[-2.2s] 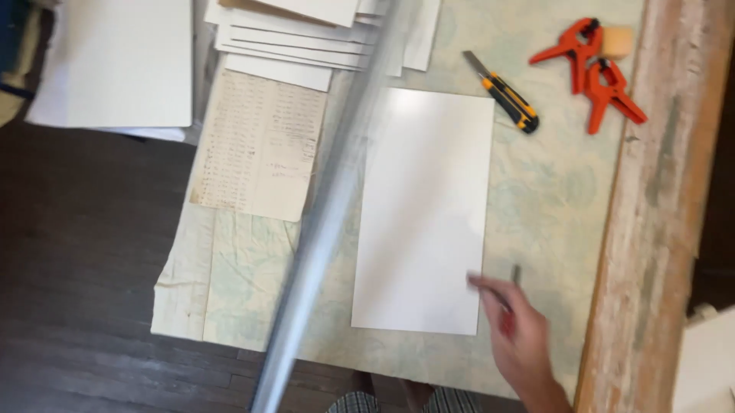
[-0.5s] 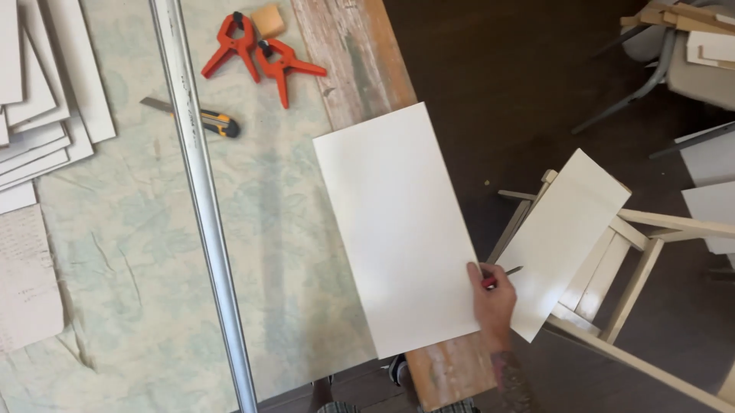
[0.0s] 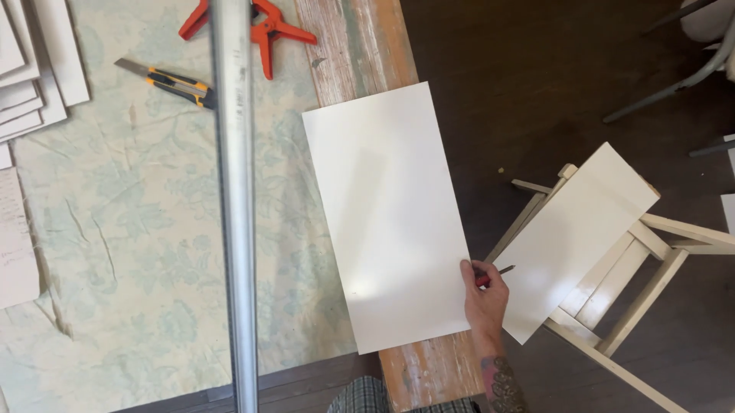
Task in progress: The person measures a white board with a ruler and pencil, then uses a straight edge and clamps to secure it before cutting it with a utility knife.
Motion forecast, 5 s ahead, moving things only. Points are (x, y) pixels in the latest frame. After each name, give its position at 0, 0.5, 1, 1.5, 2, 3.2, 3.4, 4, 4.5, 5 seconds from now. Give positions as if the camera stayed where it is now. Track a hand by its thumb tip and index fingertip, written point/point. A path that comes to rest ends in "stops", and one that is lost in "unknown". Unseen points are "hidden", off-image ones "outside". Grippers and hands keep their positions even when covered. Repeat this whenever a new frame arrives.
white rectangular board: (388, 216) (399, 204) (399, 204) (399, 204) (397, 210) (394, 204) stops
long metal straight edge ruler: hidden hidden (408, 181) (421, 180) (421, 187) (426, 181) (425, 183) (422, 184) (423, 176) (422, 176)
pencil with red cap: (493, 276) (564, 286) outside (517, 412) (501, 302) (501, 379) (493, 385) stops
right hand: (463, 264)/(471, 264) (518, 271)/(545, 281) outside (479, 408)/outside (475, 298)/(482, 280) (449, 381)/(473, 373) (451, 378)/(467, 377) (452, 378)/(464, 375) (457, 376)/(464, 370) (455, 379)/(464, 369)

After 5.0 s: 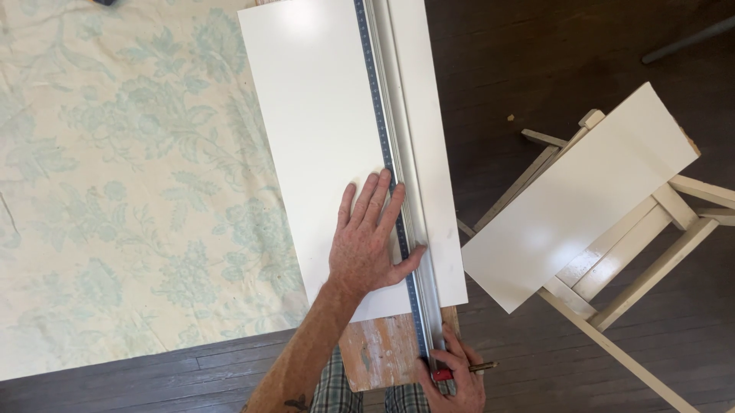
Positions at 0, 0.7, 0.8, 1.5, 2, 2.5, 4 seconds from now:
long metal straight edge ruler: (393, 115) (393, 124) (392, 128) (391, 129) (394, 64) stops
pencil with red cap: (465, 371) (482, 389) (481, 386) (481, 390) (242, 190) (185, 177) (185, 177)
left hand: (425, 244)/(403, 186) (424, 243)/(401, 186) (423, 243)/(401, 185) (425, 248)/(399, 190) (435, 248)/(413, 184) (420, 234)/(407, 184) (397, 63)/(380, 14)
right hand: (417, 362)/(428, 352) (438, 385)/(448, 386) (439, 381)/(448, 383) (442, 384)/(446, 382) (225, 234)/(228, 227) outside (703, 192)/(691, 166)

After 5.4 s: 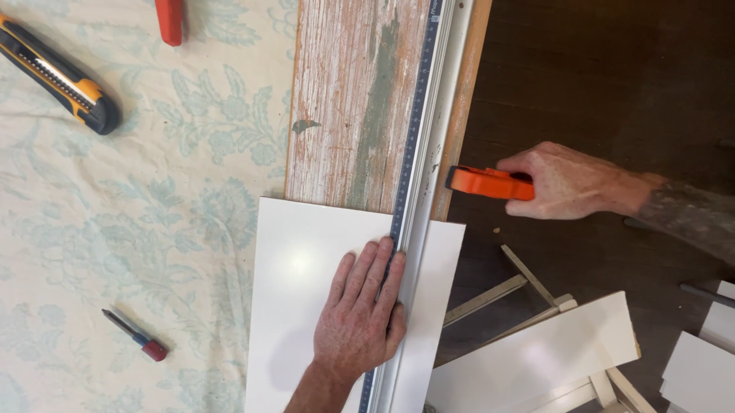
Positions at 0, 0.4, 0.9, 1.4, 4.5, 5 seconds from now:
orange spring clamp: (491, 184) (472, 179) (465, 179) (460, 174) hidden hidden
orange spring clamp: (169, 18) (169, 18) (169, 18) (169, 18) hidden outside
left hand: (397, 303)/(401, 255) (399, 301)/(401, 256) (394, 301)/(400, 256) (396, 302)/(400, 257) outside outside
right hand: (511, 203)/(522, 198) (491, 198)/(483, 186) (483, 198)/(475, 185) (483, 196)/(482, 193) unknown

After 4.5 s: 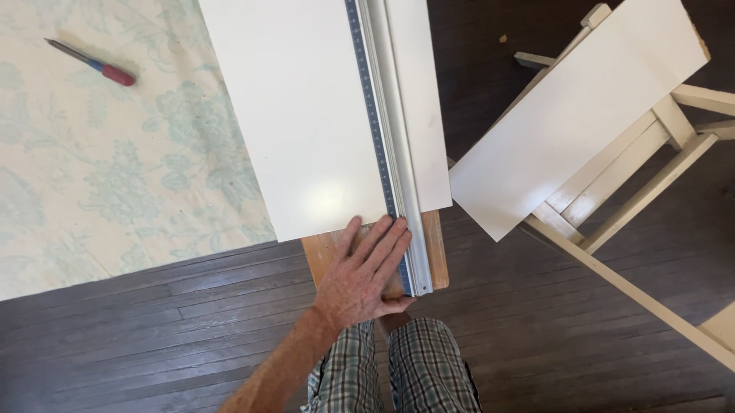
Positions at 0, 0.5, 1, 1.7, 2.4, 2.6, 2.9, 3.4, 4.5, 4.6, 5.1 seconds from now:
orange spring clamp: hidden (451, 375) (418, 302) (414, 299) (419, 294) stops
left hand: (418, 298)/(416, 238) (416, 297)/(407, 235) (399, 307)/(405, 234) (403, 309)/(406, 236) (119, 87)/(105, 87) outside outside outside (379, 72)/outside (379, 74)/outside (380, 60)/outside

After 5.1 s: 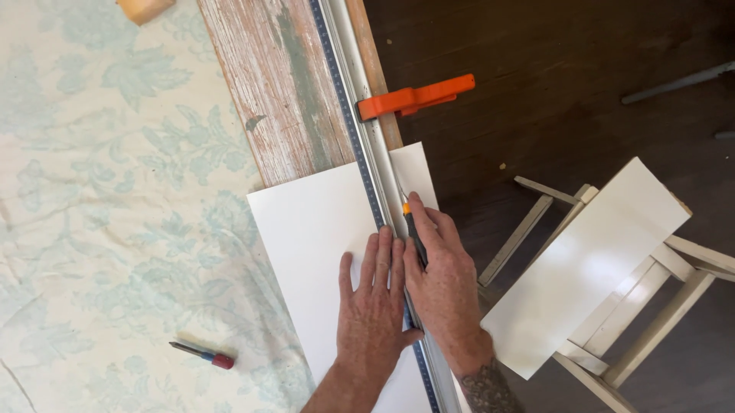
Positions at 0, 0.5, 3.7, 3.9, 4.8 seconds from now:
black and yellow utility knife: (411, 220) (501, 373) outside outside outside
left hand: (425, 332)/(403, 242) (420, 332)/(399, 236) (416, 304)/(375, 262) (414, 311)/(375, 267) unknown
right hand: (411, 242)/(411, 195) (485, 393)/(501, 345) outside outside outside

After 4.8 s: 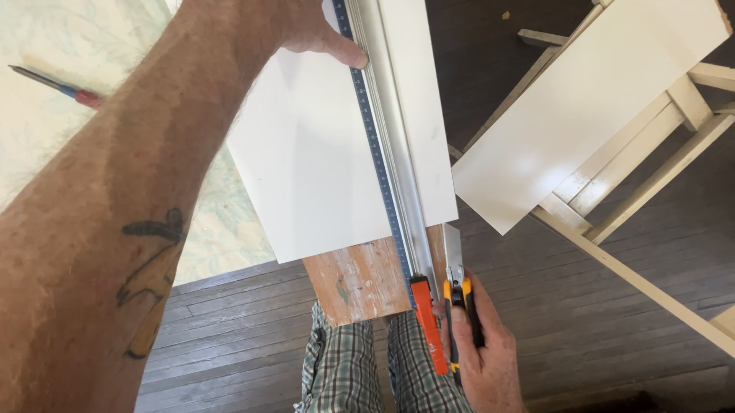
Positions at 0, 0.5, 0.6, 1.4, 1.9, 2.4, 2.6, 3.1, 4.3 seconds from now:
black and yellow utility knife: (459, 301) (455, 305) (456, 303) (460, 64) outside outside outside outside outside
right hand: (460, 312)/(461, 270) (459, 322)/(466, 261) (461, 319)/(467, 261) (436, 105)/(473, 31) outside outside outside outside outside

